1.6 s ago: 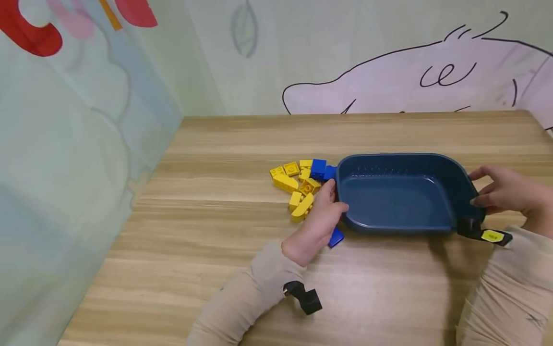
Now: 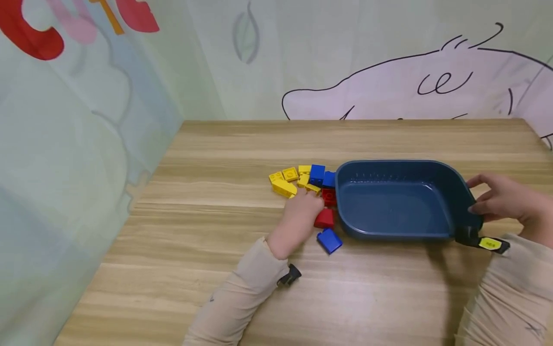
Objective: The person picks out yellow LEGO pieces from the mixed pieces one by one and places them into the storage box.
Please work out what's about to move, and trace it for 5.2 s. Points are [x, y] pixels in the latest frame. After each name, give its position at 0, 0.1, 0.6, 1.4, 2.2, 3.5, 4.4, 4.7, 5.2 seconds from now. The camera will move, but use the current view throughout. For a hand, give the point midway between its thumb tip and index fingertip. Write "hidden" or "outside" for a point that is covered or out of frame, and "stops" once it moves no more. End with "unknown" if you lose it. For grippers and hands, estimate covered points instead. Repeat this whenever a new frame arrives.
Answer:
yellow curved LEGO brick with four studs: hidden hidden hidden [325, 194] [381, 203] [378, 224] [371, 222] stops
left hand: [306, 212] [306, 211] [304, 205] [312, 189] [370, 200] [366, 218] [325, 181] [295, 190] [290, 202]

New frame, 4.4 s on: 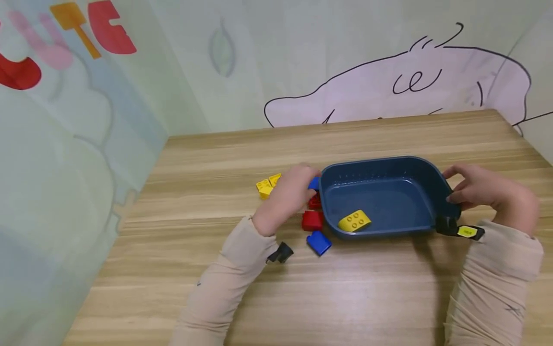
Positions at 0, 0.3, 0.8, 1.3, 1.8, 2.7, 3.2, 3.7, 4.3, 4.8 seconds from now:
small square yellow LEGO brick: hidden hidden hidden hidden hidden hidden [320, 184] [332, 186] [345, 198] [349, 204]
left hand: [307, 185] [279, 195] [276, 208] [272, 206] [270, 202] [293, 184] [309, 181] [323, 182] [337, 193] [340, 199]

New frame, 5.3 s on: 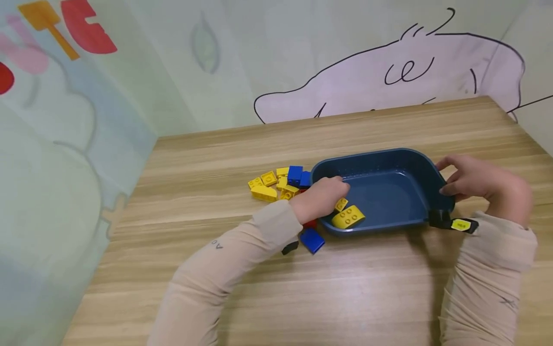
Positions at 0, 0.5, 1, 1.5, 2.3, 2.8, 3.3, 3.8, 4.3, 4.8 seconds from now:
small square yellow LEGO brick: [288, 193] [288, 193] [288, 193] [288, 193] [292, 191] [292, 192] [293, 192] [294, 191] [294, 176] [311, 173]
left hand: [332, 199] [335, 201] [330, 191] [303, 182] [289, 193] [289, 195] [288, 195] [287, 192] [285, 178] [304, 172]

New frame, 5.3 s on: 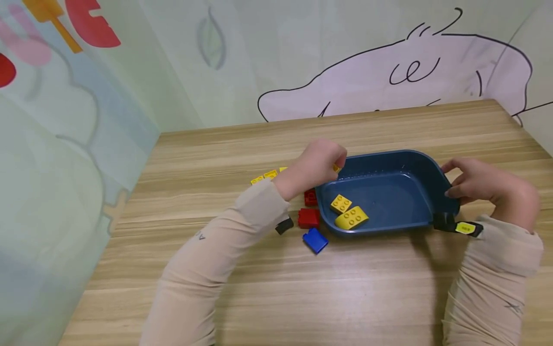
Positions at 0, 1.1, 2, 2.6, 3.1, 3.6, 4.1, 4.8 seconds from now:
small square yellow LEGO brick: [336, 169] [340, 181] [339, 187] [340, 189] [341, 188] [334, 187] stops
left hand: [327, 172] [330, 185] [330, 190] [331, 192] [331, 190] [333, 182] [320, 169] [279, 171]

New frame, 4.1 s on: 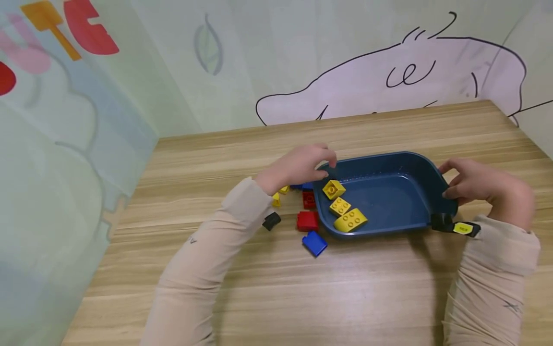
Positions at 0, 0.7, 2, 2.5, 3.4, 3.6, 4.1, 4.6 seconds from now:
long rounded yellow LEGO brick: [276, 200] [276, 200] [269, 196] [269, 193] [279, 172] [287, 166] [310, 161] [325, 164]
left hand: [319, 172] [279, 174] [263, 195] [262, 192] [271, 174] [278, 168] [299, 163] [316, 165]

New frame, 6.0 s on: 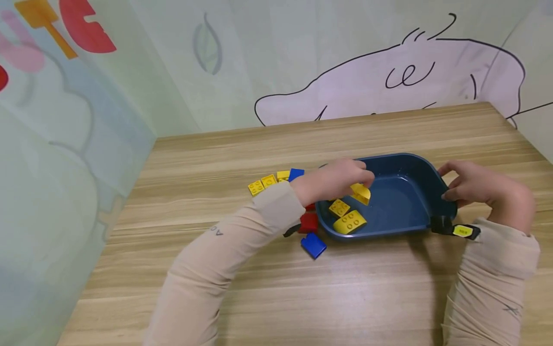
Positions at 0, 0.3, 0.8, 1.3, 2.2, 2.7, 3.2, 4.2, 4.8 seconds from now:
long rounded yellow LEGO brick: [360, 193] [365, 201] [367, 205] [366, 208] [363, 206] stops
left hand: [351, 194] [354, 203] [358, 206] [356, 208] [353, 205] [344, 192] [326, 184] [289, 171] [281, 171]

